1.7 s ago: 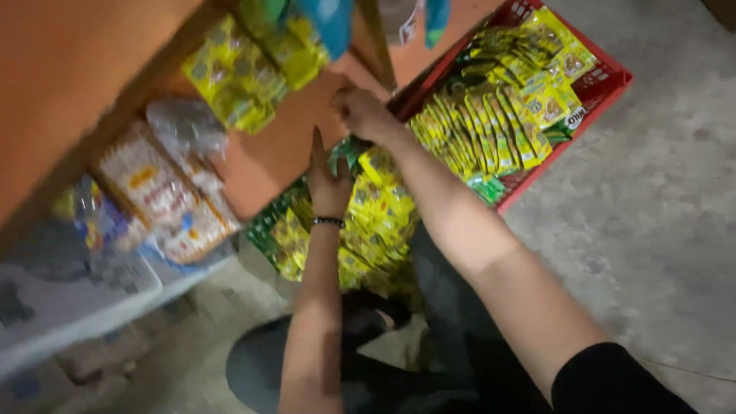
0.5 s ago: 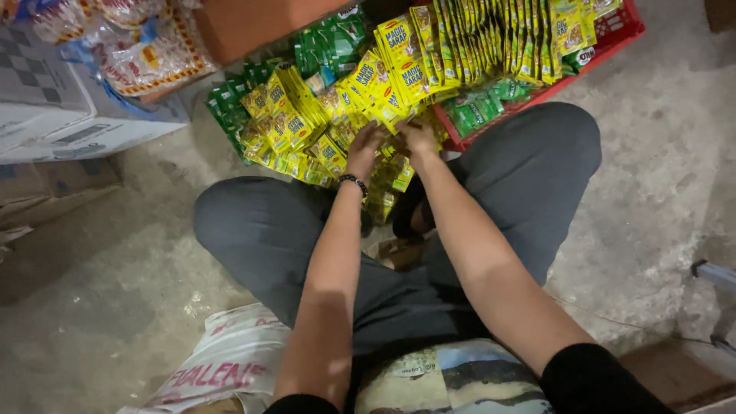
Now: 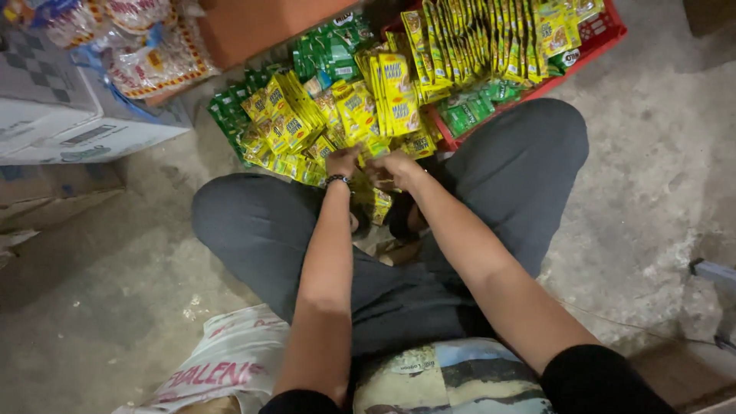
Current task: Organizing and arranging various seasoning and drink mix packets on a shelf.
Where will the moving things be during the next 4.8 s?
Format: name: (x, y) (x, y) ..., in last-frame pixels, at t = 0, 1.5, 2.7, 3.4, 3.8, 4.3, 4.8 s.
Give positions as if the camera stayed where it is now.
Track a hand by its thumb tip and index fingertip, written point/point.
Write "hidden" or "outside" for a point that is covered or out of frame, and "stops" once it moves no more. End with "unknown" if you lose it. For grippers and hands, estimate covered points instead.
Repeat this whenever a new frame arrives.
yellow Magic Sarap sachet strip: (373, 152) (369, 154) (335, 141) (294, 158) (295, 160) (213, 215) (192, 193)
left hand: (361, 143)/(353, 156) (312, 147)/(324, 138) (301, 152)/(318, 140) (295, 168)/(287, 150) (300, 179)/(303, 155) (66, 258)/(83, 207) outside
right hand: (372, 161)/(368, 159) (359, 113)/(349, 115) (360, 135)/(348, 128) (317, 153)/(324, 135) (325, 147)/(328, 154) (329, 226)/(310, 207) (374, 225)/(363, 205)

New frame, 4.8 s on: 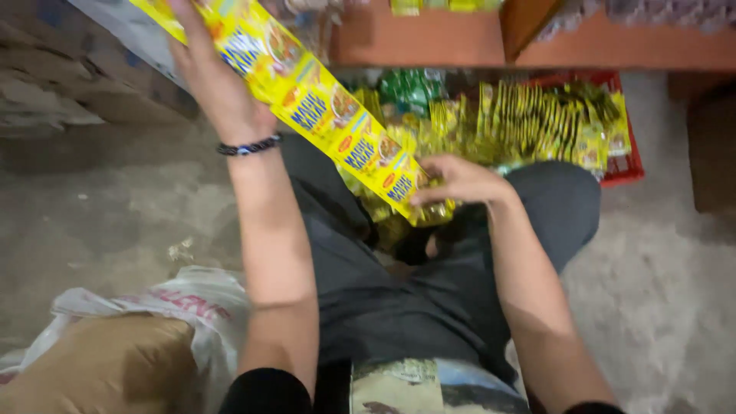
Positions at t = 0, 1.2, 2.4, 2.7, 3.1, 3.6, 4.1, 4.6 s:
yellow Magic Sarap sachet strip: (301, 101) (431, 107) (430, 96) (426, 90) (354, 49) (282, 14) (324, 65) (418, 83)
left hand: (179, 13)/outside (388, 87)/(415, 72) (424, 103)/(417, 79) (432, 109)/(411, 80) (341, 23)/(332, 11) outside outside (380, 59)/(366, 30)
right hand: (415, 202)/(409, 186) (450, 119)/(457, 60) (452, 91)/(461, 55) (449, 87)/(456, 56) (399, 132)/(392, 117) (405, 170)/(393, 153) (451, 170)/(436, 133) (462, 126)/(463, 76)

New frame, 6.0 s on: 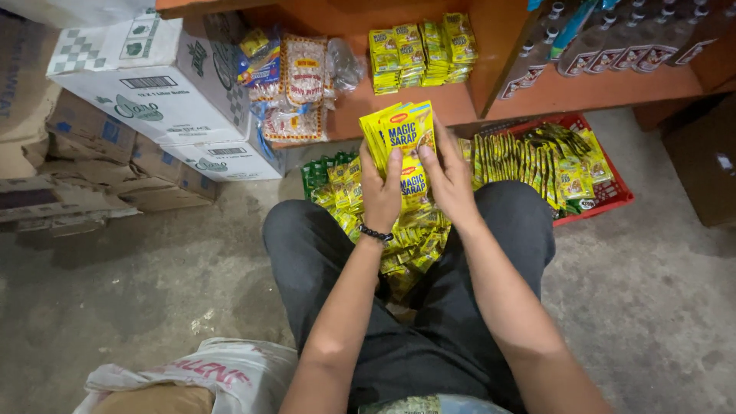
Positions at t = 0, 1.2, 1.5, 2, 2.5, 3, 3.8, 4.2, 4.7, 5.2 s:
yellow Magic Sarap sachet strip: (403, 152) (322, 154) (324, 162) (371, 158) (401, 171) (405, 184) (398, 183) (384, 161) (390, 139) (393, 96)
left hand: (395, 152)/(378, 132) (265, 107)/(259, 101) (269, 116)/(247, 110) (347, 144)/(342, 134) (374, 159)/(378, 148) (374, 173)/(385, 167) (380, 176)/(393, 173) (365, 161)/(364, 158) (385, 136)/(376, 129) (385, 98)/(391, 89)
right hand: (422, 150)/(433, 116) (401, 226)/(391, 211) (420, 233)/(403, 212) (415, 202)/(404, 178) (414, 164)/(412, 146) (410, 165)/(417, 143) (405, 168)/(415, 165) (398, 170)/(409, 168) (406, 151)/(406, 145) (412, 103)/(408, 108)

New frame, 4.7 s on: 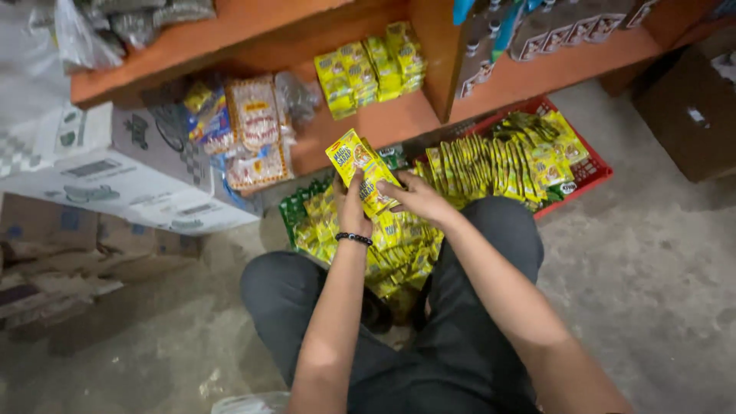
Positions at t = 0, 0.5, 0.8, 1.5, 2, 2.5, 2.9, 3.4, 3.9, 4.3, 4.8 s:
yellow Magic Sarap sachet strip: (363, 173) (359, 128) (357, 112) (370, 91) (368, 98) hidden hidden hidden (350, 85) (350, 85) hidden
left hand: (358, 171)/(348, 163) (351, 132)/(356, 120) (352, 116)/(358, 104) (362, 91)/(361, 76) (373, 111)/(370, 106) (355, 97)/(369, 92) (346, 96)/(359, 90) (367, 87)/(367, 82) (355, 165)/(344, 157) (335, 243)/(329, 238) (353, 242)/(346, 239)
right hand: (381, 184)/(381, 174) (378, 134)/(376, 136) (375, 117)/(376, 119) (384, 104)/(383, 109) (391, 102)/(393, 108) (400, 106)/(404, 111) (414, 84)/(416, 94) (396, 89)/(398, 99) (381, 136)/(380, 129) (378, 177)/(371, 170) (394, 295)/(391, 291)

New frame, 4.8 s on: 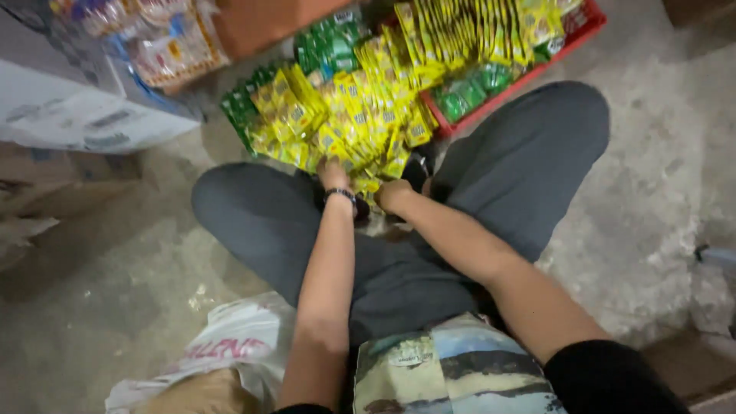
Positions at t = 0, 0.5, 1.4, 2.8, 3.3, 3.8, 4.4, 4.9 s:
yellow Magic Sarap sachet strip: hidden hidden (378, 158) (342, 136) (346, 136) (341, 156) (326, 160) (357, 172)
left hand: (336, 157)/(327, 154) (345, 157)/(333, 156) (363, 160)/(363, 157) (316, 148)/(323, 144) (339, 152)/(335, 153) (302, 151)/(315, 146) (302, 154)/(299, 141) (304, 154)/(332, 141)
right hand: (386, 207)/(382, 203) (390, 194)/(388, 184) (394, 154)/(397, 138) (353, 149)/(353, 149) (357, 127)/(357, 121) (357, 153)/(351, 143) (354, 181)/(344, 169) (352, 159)/(349, 156)

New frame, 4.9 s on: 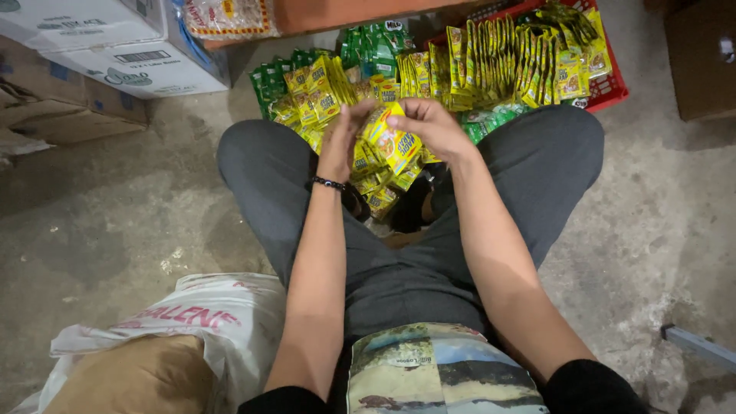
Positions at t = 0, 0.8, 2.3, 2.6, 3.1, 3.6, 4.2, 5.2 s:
yellow Magic Sarap sachet strip: (389, 138) (383, 122) (339, 133) (347, 141) (356, 133) (361, 120) (367, 124) (347, 105)
left hand: (344, 107)/(371, 103) (364, 119)/(371, 116) (315, 116)/(303, 110) (311, 116)/(295, 113) (324, 112)/(317, 99) (341, 113)/(341, 101) (342, 115)/(355, 106) (338, 108)/(327, 101)
right hand: (389, 122)/(386, 120) (389, 99)/(395, 94) (368, 167)/(361, 157) (391, 191)/(377, 172) (399, 171)/(378, 129) (389, 122)/(377, 99) (393, 119)/(386, 94) (371, 121)/(372, 120)

